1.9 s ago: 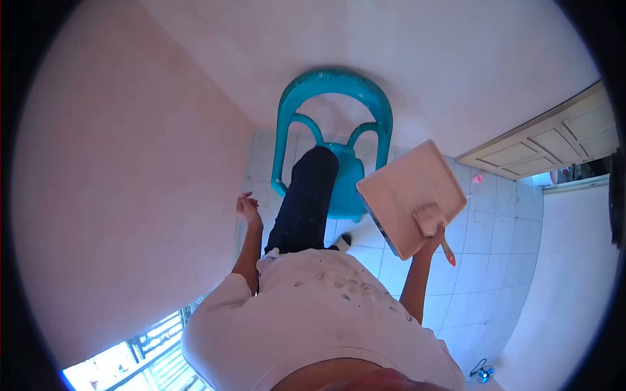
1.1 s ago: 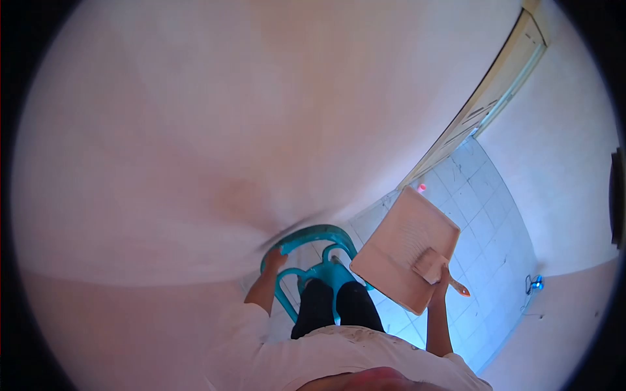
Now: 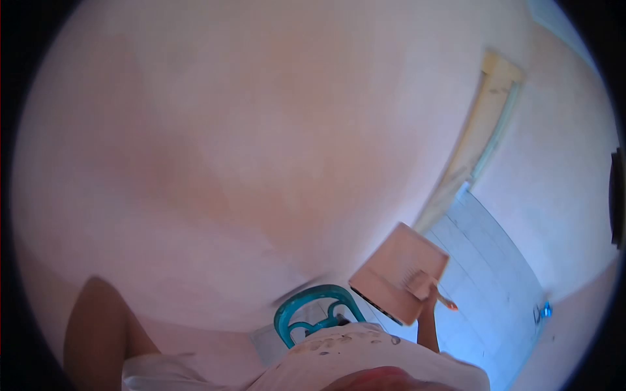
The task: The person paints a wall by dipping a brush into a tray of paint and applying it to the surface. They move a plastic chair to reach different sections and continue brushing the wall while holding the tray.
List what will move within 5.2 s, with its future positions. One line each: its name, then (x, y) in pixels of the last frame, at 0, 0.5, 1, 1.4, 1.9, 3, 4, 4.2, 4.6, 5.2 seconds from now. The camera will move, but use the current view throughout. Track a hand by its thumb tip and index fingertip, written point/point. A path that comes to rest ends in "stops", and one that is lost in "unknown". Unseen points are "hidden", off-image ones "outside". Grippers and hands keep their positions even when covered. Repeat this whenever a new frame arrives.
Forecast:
pink paint tray: (399, 273) (395, 280) (389, 281) (380, 296) (376, 298) (379, 293) (375, 293) (375, 292) (376, 295) (375, 299)
paintbrush with orange-tipped handle: (428, 290) (428, 299) (423, 301) (422, 307) (415, 303) (454, 242) (446, 269) (451, 280) (465, 266) (474, 232)
right hand: (434, 284)/(425, 278) (433, 292)/(424, 283) (428, 296)/(419, 288) (424, 299)/(416, 294) (417, 298)/(418, 294) (468, 241)/(455, 232) (468, 261)/(458, 257) (469, 275)/(459, 270) (485, 266)/(476, 260) (497, 233)/(495, 232)

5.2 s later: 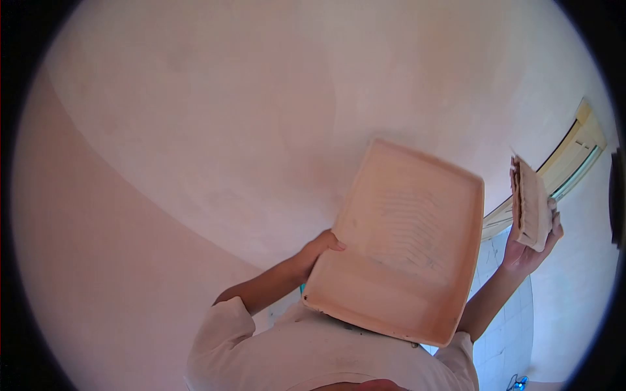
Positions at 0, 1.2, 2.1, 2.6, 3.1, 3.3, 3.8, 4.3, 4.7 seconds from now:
pink paint tray: (403, 242) (332, 216) (284, 252) (285, 272) (284, 285) (280, 286) stops
paintbrush with orange-tipped handle: (533, 205) (419, 165) (463, 165) (460, 173) (404, 231) (400, 237) (399, 243) (439, 177) hidden
left hand: (343, 245)/(359, 243) (284, 273)/(293, 246) (264, 301)/(263, 275) (272, 320)/(269, 296) (276, 332)/(269, 307) (271, 335)/(265, 310) (267, 336)/(262, 307) (258, 335)/(259, 305) (258, 334)/(260, 303)
right hand: (558, 218)/(556, 214) (433, 146)/(423, 145) (482, 160)/(475, 155) (477, 166)/(469, 158) (417, 219)/(412, 219) (414, 229)/(410, 232) (412, 226)/(405, 229) (450, 166)/(434, 159) unknown

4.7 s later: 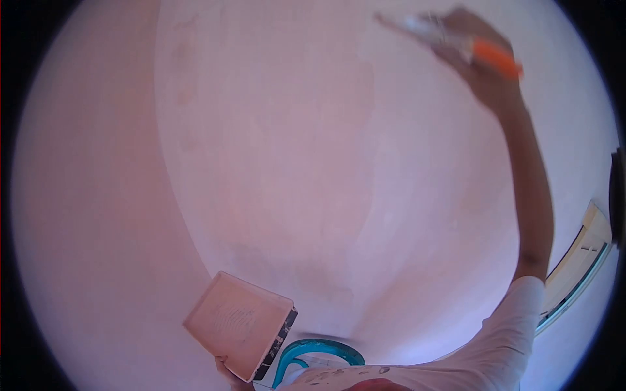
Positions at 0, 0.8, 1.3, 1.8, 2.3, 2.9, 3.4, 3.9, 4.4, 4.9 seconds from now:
paintbrush with orange-tipped handle: (440, 38) (407, 31) (401, 63) hidden hidden hidden hidden outside outside outside
right hand: (436, 51)/(434, 32) (408, 30)/(415, 18) (404, 67)/(401, 51) (382, 4)/outside outside unknown

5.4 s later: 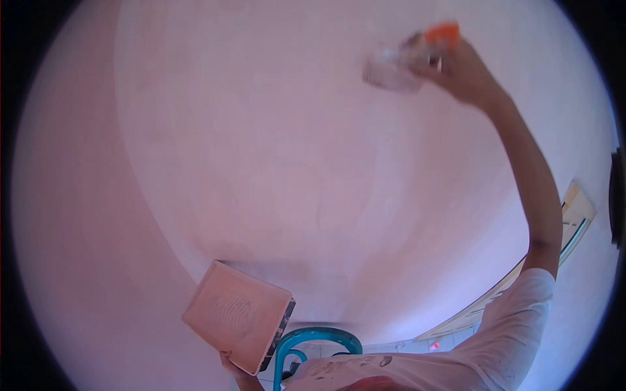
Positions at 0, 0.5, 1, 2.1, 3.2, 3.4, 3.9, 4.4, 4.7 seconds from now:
paintbrush with orange-tipped handle: (407, 61) (385, 62) (345, 33) (393, 86) (358, 158) (368, 79) (364, 107) (354, 150) (387, 74)
right hand: (417, 63)/(417, 48) (391, 68)/(381, 52) (349, 3)/outside (404, 85)/(399, 68) (365, 151)/(361, 142) (377, 93)/(378, 81) (373, 116)/(369, 103) (366, 153)/(356, 136) (382, 88)/(383, 76)

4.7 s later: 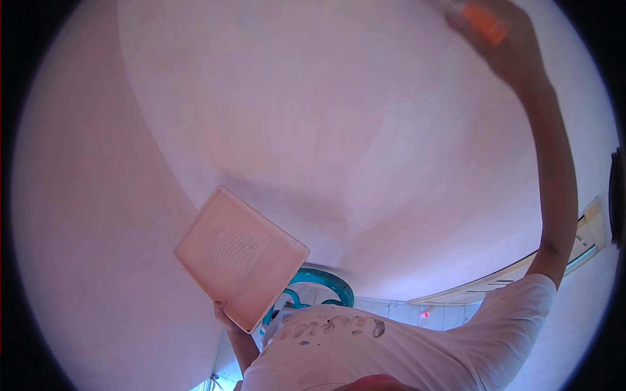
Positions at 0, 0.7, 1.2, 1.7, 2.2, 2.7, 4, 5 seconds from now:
pink paint tray: (242, 256) (240, 259) (233, 247) (245, 247) (246, 247) (249, 256) (247, 261) (248, 267)
paintbrush with orange-tipped handle: (462, 12) (399, 75) (235, 203) (217, 227) (291, 163) (316, 210) (455, 98) (470, 181)
left hand: (222, 302)/(226, 281) (221, 303)/(226, 285) (217, 293)/(222, 278) (234, 292)/(232, 274) (221, 299)/(230, 281) (224, 300)/(230, 282) (223, 304)/(228, 285) (221, 314)/(226, 293)
right hand: (453, 26)/(456, 13) (416, 75)/(401, 61) (226, 214)/(227, 201) (211, 229)/(220, 227) (302, 163)/(297, 150) (317, 215)/(316, 203) (454, 109)/(458, 93) (459, 144)/(455, 126)

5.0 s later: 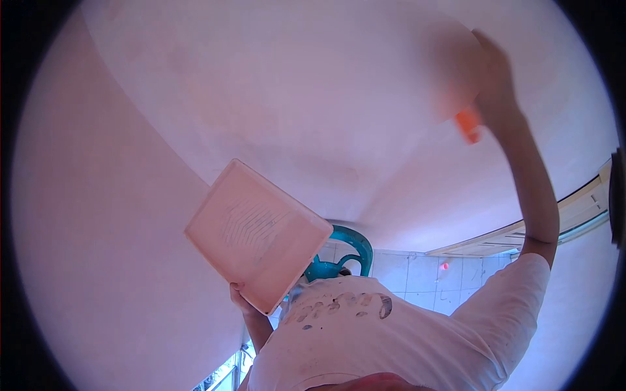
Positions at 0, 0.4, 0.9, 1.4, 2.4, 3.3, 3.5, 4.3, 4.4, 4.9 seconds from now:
paintbrush with orange-tipped handle: (460, 106) (399, 126) (367, 160) (361, 149) (388, 102) (433, 148) (357, 190) (230, 231) (236, 207) (341, 191)
left hand: (238, 284)/(242, 263) (238, 282)/(242, 261) (237, 282)/(242, 260) (238, 282)/(242, 261) (234, 274)/(240, 253) (236, 279)/(245, 263) (236, 273)/(245, 266) (259, 288)/(253, 268) (260, 290)/(254, 269) (262, 293)/(264, 274)
right hand: (438, 65)/(424, 43) (394, 121)/(390, 111) (377, 153)/(367, 145) (370, 146)/(366, 133) (382, 105)/(377, 90) (415, 153)/(419, 140) (353, 192)/(354, 184) (224, 237)/(222, 223) (233, 203)/(230, 187) (345, 189)/(341, 175)

